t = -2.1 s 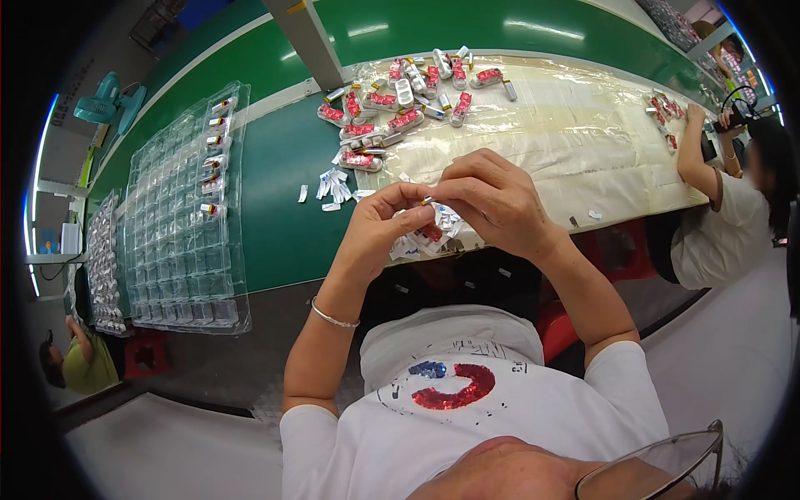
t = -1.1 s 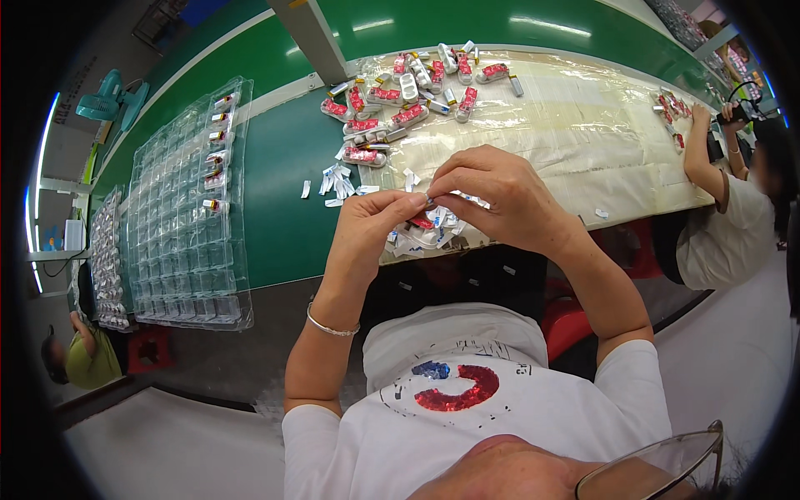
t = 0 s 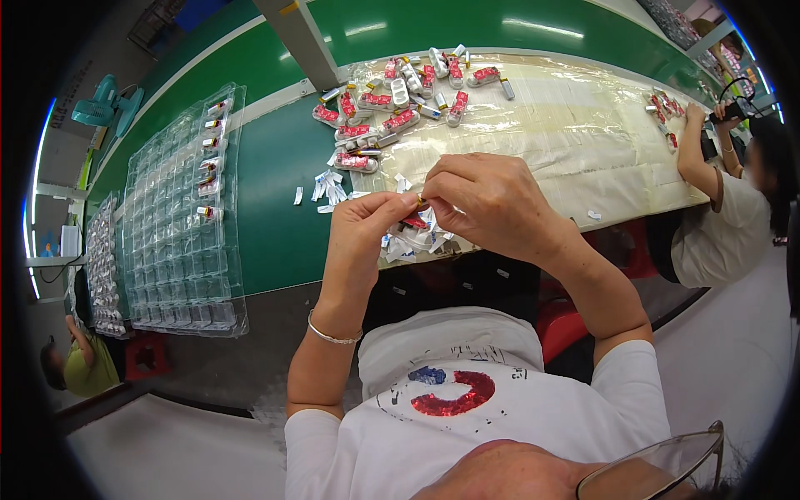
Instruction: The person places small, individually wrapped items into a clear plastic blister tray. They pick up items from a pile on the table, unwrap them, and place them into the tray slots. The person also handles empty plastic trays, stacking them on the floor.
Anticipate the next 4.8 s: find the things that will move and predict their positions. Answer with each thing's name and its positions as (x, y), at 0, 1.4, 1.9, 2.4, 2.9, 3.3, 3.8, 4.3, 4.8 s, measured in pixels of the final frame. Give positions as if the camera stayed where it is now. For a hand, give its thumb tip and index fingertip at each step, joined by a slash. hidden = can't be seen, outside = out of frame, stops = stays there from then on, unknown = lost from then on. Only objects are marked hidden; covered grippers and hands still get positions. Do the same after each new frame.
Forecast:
white and red circuit module with battery: (414, 217) (405, 199) (397, 205) (397, 208) (402, 209) (417, 213) (417, 220) (415, 198) (414, 207)
left hand: (410, 199)/(420, 199) (402, 210)/(394, 182) (401, 213)/(399, 185) (404, 215)/(402, 189) (409, 221)/(402, 187) (396, 230)/(385, 201) (411, 240)/(405, 212) (383, 198)/(395, 182) (387, 208)/(397, 188)
right hand: (438, 201)/(449, 198) (445, 203)/(433, 172) (432, 216)/(412, 185) (437, 218)/(416, 191) (441, 220)/(416, 190) (428, 240)/(425, 188) (430, 241)/(426, 210) (438, 191)/(418, 185) (435, 209)/(417, 194)

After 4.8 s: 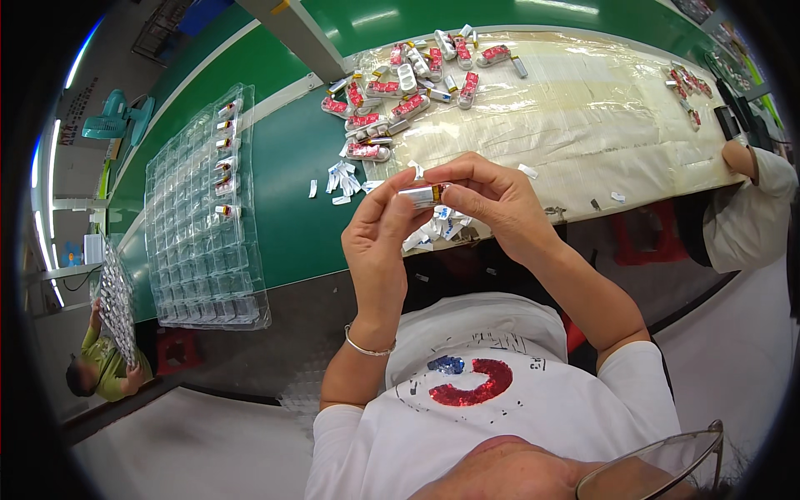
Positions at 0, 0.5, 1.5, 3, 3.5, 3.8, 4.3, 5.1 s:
white and red circuit module with battery: (421, 196) (434, 201) (226, 241) stops
white and red circuit module with battery: (494, 55) (494, 55) (540, 70) (429, 216) (417, 220) (424, 218) stops
left hand: (397, 198)/(407, 177) (432, 215)/(422, 189) (229, 243)/(225, 232) (426, 187)/(437, 176) (419, 187)/(428, 175) (423, 189)/(431, 177) (426, 186)/(432, 174) (418, 181)/(416, 160)
right hand: (445, 196)/(427, 182) (443, 201)/(427, 172) (545, 61)/(532, 55) (454, 191)/(463, 185) (451, 193)/(467, 188) (449, 191)/(458, 183) (446, 189)/(457, 188) (470, 175)/(456, 158)

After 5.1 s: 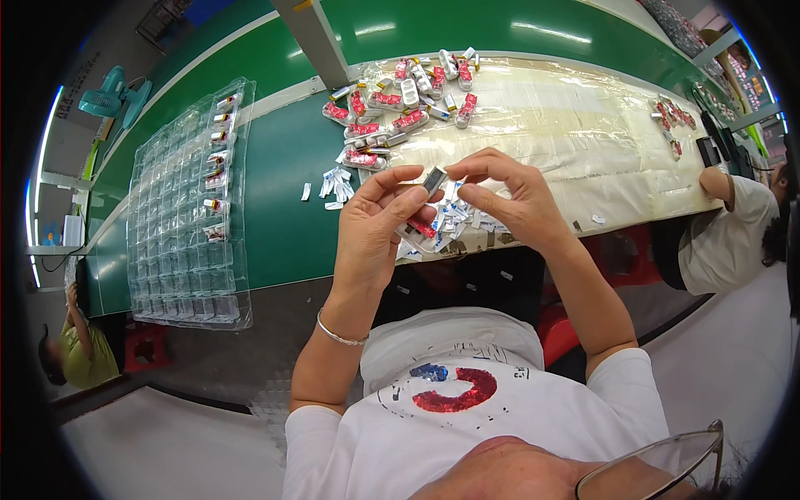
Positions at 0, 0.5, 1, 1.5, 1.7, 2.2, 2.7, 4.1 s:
white and red circuit module with battery: (420, 224) (430, 200) (413, 197) (407, 199) (409, 203) (417, 206) (431, 211) (412, 207)
left hand: (417, 192)/(416, 172) (411, 189)/(417, 165) (417, 203)/(417, 172) (421, 212)/(412, 184) (423, 214)/(416, 186) (425, 216)/(419, 192) (415, 220)/(409, 196) (410, 224)/(399, 189)
right hand: (467, 191)/(454, 174) (469, 165)/(456, 156) (452, 193)/(441, 164) (445, 209)/(426, 179) (449, 213)/(428, 185) (455, 223)/(435, 195) (440, 230)/(435, 185) (428, 207)/(418, 185)

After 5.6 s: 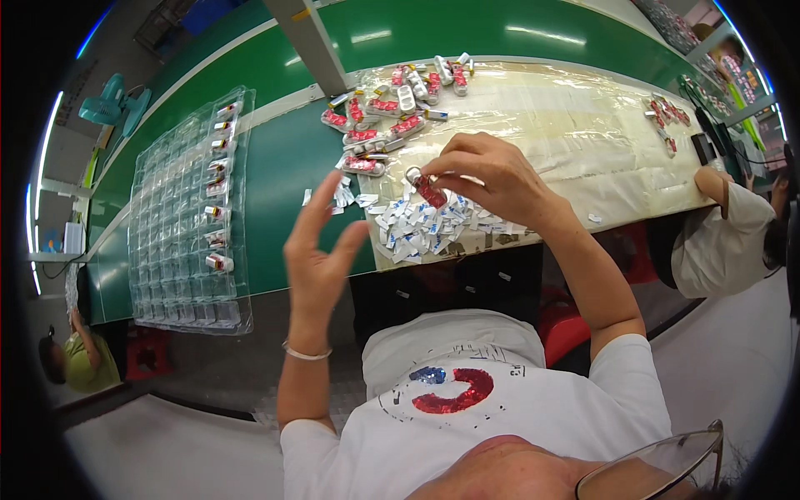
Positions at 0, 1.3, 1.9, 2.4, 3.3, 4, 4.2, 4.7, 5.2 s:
white and red circuit module with battery: (428, 189) (419, 235) (424, 232) (419, 231) (412, 201) (404, 205) (405, 208) (408, 209) (411, 215)
left hand: (357, 217)/(337, 178) (408, 207)/(417, 208) (412, 205)/(421, 205) (400, 201)/(417, 196) (420, 211)/(406, 183) (411, 216)/(398, 183) (412, 219)/(400, 187) (413, 221)/(403, 189) (414, 227)/(409, 193)
right hand: (444, 183)/(434, 171) (436, 215)/(448, 211) (446, 204)/(446, 199) (454, 204)/(444, 182) (453, 190)/(435, 173) (437, 217)/(419, 188) (436, 221)/(420, 191) (444, 220)/(424, 192) (446, 225)/(425, 198)

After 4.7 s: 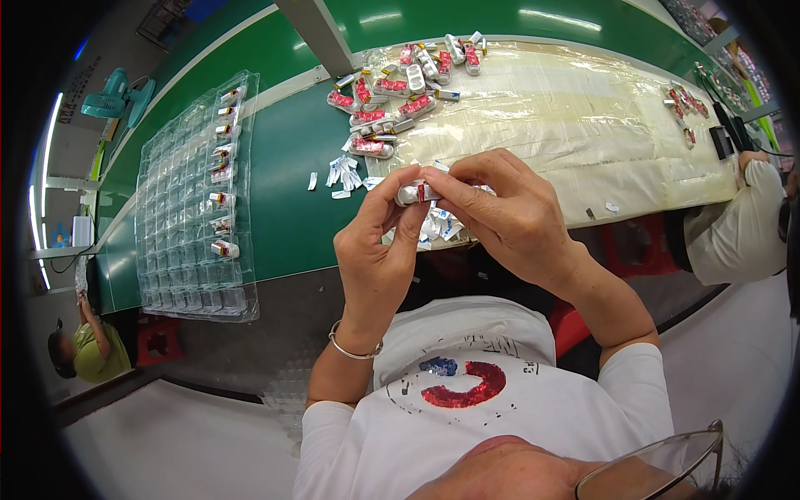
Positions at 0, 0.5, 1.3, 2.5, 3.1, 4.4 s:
white and red circuit module with battery: (416, 194) (419, 200) (444, 206) (416, 181) (296, 210) (223, 281)
white and red circuit module with battery: (416, 105) (416, 105) (416, 105) (416, 105) (416, 105) (454, 100)
left hand: (423, 206)/(412, 171) (424, 212)/(418, 176) (429, 223)/(424, 192) (384, 181)/(401, 166) (286, 213)/(295, 196) (278, 225)/(273, 198)
right hand: (455, 205)/(434, 176) (458, 210)/(435, 181) (454, 231)/(446, 176) (445, 170)/(428, 163) (449, 129)/(440, 106) (489, 92)/(479, 86)

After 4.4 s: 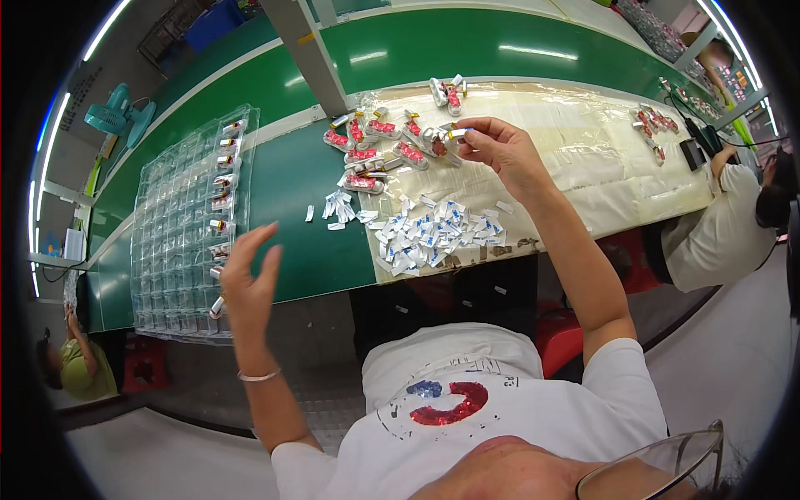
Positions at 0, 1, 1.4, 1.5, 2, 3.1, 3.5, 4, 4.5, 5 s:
white and red circuit module with battery: (439, 139) (470, 184) (454, 196) (453, 206) (436, 228) (439, 235) (425, 234) (443, 216) (423, 207) (415, 208)
left hand: (279, 251)/(275, 225) (483, 201)/(480, 154) (451, 206)/(454, 175) (444, 207)/(450, 180) (429, 206)/(437, 205) (437, 207)/(442, 211) (414, 206)/(427, 205) (436, 214)/(447, 184) (434, 218)/(418, 190) (422, 220)/(410, 184)
right hand: (470, 131)/(461, 126) (506, 172)/(493, 157) (482, 191)/(473, 176) (476, 194)/(466, 177) (458, 204)/(455, 194) (463, 208)/(472, 206) (489, 199)/(481, 190) (474, 190)/(466, 173) (468, 207)/(455, 185) (455, 222)/(438, 195)

